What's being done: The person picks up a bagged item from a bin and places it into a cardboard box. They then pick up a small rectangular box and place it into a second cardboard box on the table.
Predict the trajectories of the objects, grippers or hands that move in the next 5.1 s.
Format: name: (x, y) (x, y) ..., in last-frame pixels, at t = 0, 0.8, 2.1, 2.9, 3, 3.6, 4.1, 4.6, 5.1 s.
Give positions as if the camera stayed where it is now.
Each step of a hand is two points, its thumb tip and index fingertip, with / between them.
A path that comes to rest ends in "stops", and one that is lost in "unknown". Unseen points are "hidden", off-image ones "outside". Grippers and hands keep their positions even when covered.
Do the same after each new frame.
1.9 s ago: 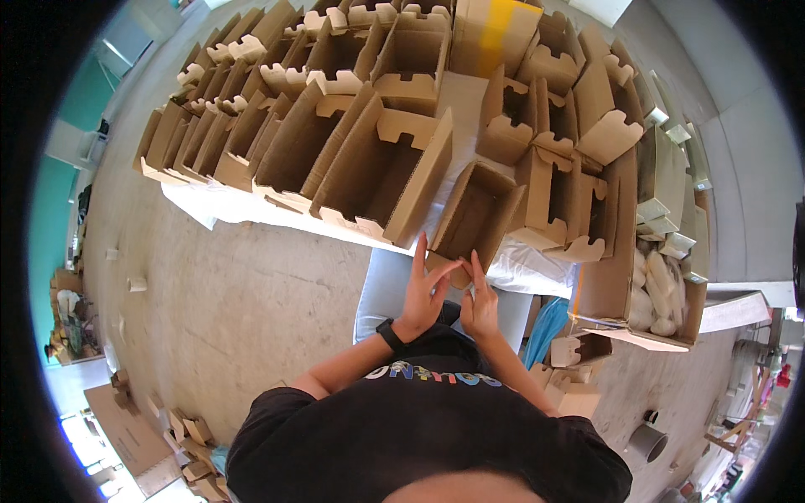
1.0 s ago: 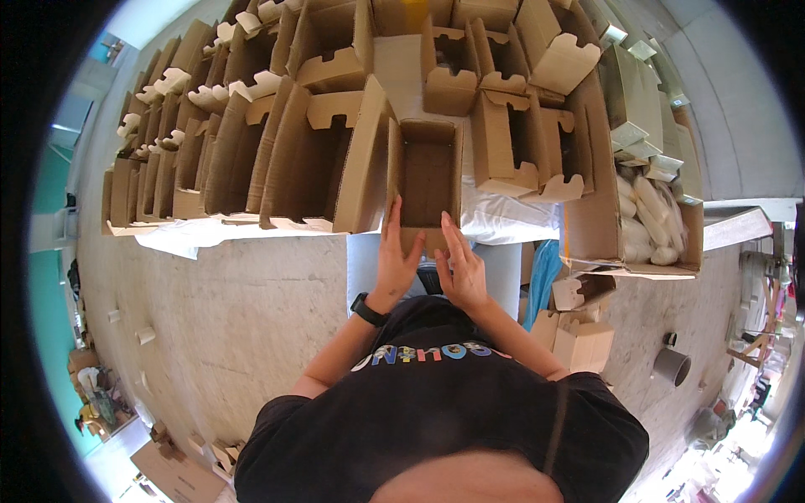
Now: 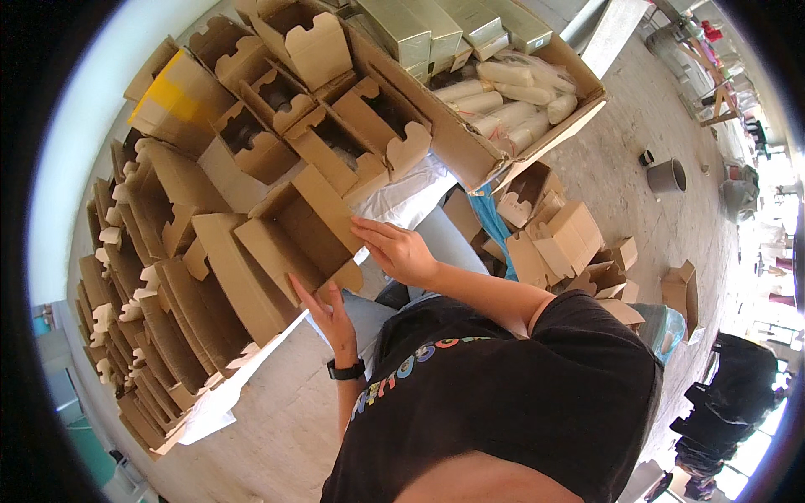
white bottle in zip bag: hidden hidden hidden (504, 141) (506, 140) (507, 141) (502, 115) (490, 109) (501, 56)
right hand: (370, 248)/(358, 230) (525, 143)/(514, 120) (517, 84)/(517, 83) (523, 152)/(507, 128) (518, 148)/(508, 129) (518, 147)/(509, 125) (504, 94)/(503, 93) (499, 125)/(496, 92) (508, 88)/(512, 58)

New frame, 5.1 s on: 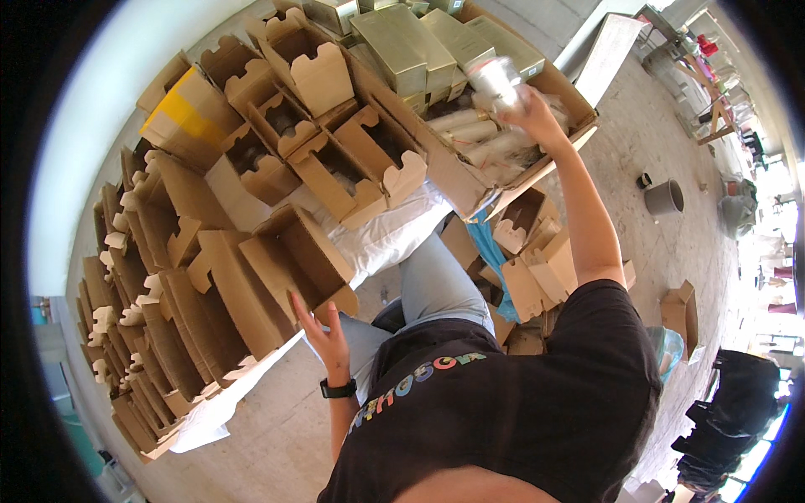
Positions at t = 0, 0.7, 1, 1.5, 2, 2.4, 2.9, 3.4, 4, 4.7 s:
white bottle with gold band in zip bag: hidden hidden hidden hidden (493, 149) (493, 149) (493, 149) (483, 154) (510, 74) (523, 82)
white bottle in zip bag: (496, 86) (536, 103) (531, 102) (524, 104) (517, 165) stops
right hand: (502, 117)/(507, 87) (514, 113)/(523, 81) (507, 112)/(514, 83) (509, 111)/(509, 89) (528, 144)/(511, 130) (471, 146)/(462, 139) (507, 138)/(506, 132) (493, 160)/(467, 152) (496, 86)/(520, 65) (503, 85)/(532, 70)

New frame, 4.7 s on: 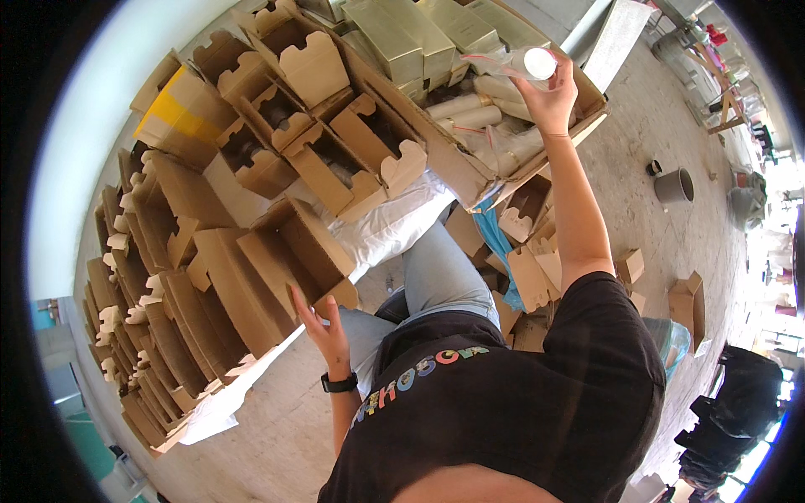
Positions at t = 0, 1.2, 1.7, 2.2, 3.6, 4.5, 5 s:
white bottle with gold band in zip bag: (526, 65) (380, 332) (381, 329) (379, 331) (371, 343) (368, 339) (362, 339)
left hand: (329, 297)/(293, 285) (401, 320)/(355, 298) (409, 314)/(394, 299) (361, 325)/(364, 314) (385, 334)/(381, 330) (364, 338)/(367, 335) (381, 334)/(374, 332)
right hand: (507, 69)/(538, 53) (393, 266)/(401, 244) (400, 294)/(400, 273) (408, 299)/(406, 275) (391, 332)/(389, 324) (387, 322)/(385, 319) (394, 322)/(386, 320)

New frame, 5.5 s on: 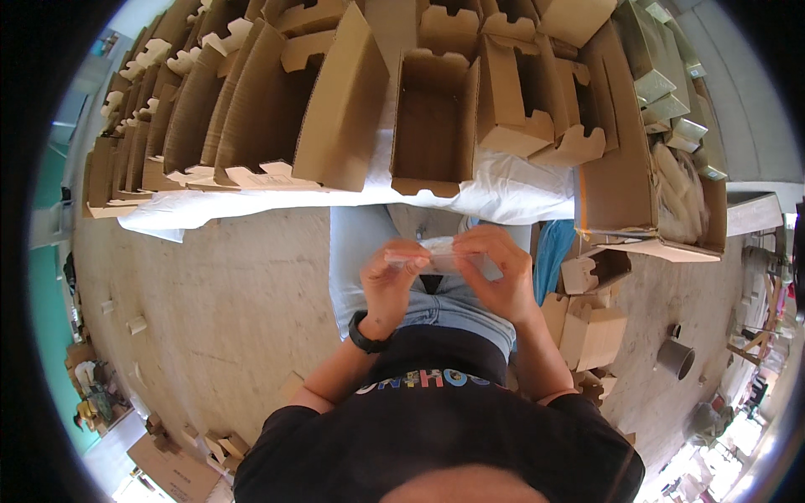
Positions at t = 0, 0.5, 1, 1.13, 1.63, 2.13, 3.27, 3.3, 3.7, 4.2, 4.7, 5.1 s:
white bottle with gold band in zip bag: (440, 257) (441, 257) (451, 271) (438, 257) (505, 210) (414, 103) (411, 121) stops
left hand: (425, 260)/(424, 259) (410, 238)/(413, 234) (390, 258)/(400, 259) (370, 242)/(377, 223) (411, 193)/(419, 172) (429, 203)/(398, 143) (429, 199)/(386, 147) (429, 197)/(386, 147) (420, 174)/(387, 142) (421, 171)/(384, 138) (423, 177)/(429, 151) (423, 178)/(428, 156)
right hand: (462, 258)/(462, 249) (457, 253)/(463, 233) (464, 305)/(460, 221) (429, 316)/(436, 248) (541, 255)/(486, 213) (435, 157)/(437, 108) (482, 177)/(484, 151) (486, 181)/(491, 154) (473, 189)/(495, 160) (477, 190)/(493, 163) stops

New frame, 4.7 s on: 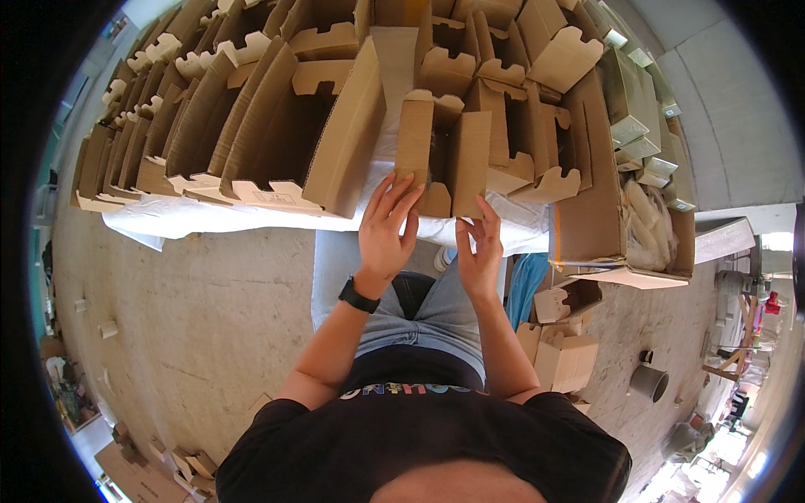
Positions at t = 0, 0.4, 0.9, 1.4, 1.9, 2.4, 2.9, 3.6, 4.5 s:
small brown cardboard box: (441, 156) (441, 157) (440, 155) (440, 152) (436, 155) (429, 154) (432, 141) outside (399, 4)
left hand: (413, 211)/(421, 186) (412, 212)/(419, 191) (420, 171)/(398, 109) (409, 146)/(413, 88) (414, 142)/(412, 110) (417, 128)/(411, 112) (414, 183)/(400, 149) (361, 284)/(367, 281) (356, 278)/(364, 275)
right hand: (460, 224)/(477, 200) (466, 222)/(479, 197) (466, 218)/(475, 198) (465, 216)/(472, 200) (457, 215)/(469, 192) (417, 211)/(434, 181) (397, 197)/(429, 178) (454, 66)/(486, 36) (388, 22)/(418, 7)

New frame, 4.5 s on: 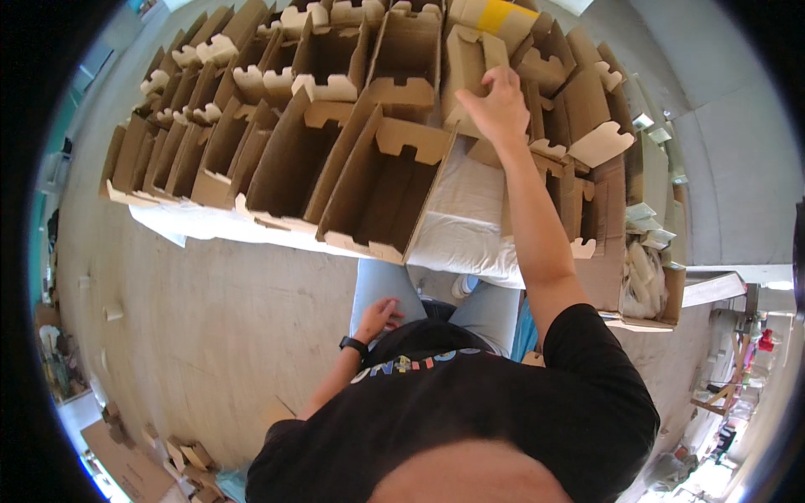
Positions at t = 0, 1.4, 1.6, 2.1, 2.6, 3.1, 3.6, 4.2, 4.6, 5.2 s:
small brown cardboard box: (473, 78) (521, 148) (513, 168) (504, 208) (496, 197) (494, 202) (510, 205) stops
larger brown cardboard box: (387, 189) (393, 206) (390, 205) (391, 207) (395, 208) (394, 207) (404, 213) (385, 204) (417, 212) (429, 205)
left hand: (392, 305)/(398, 302) (331, 234)/(307, 218) (323, 237)/(303, 226) (328, 245)/(330, 243) (342, 248)/(349, 247) (348, 249)/(350, 244) (359, 258)/(357, 242) (339, 249)/(341, 246) (348, 239)/(347, 233) (361, 249)/(327, 230)
right hand: (463, 96)/(489, 84) (501, 213)/(526, 200) (493, 230)/(516, 217) (478, 254)/(500, 236) (471, 239)/(494, 220) (478, 238)/(503, 210) (429, 260)/(450, 214) (438, 149)/(438, 131) (496, 203)/(492, 172) (487, 248)/(504, 226)

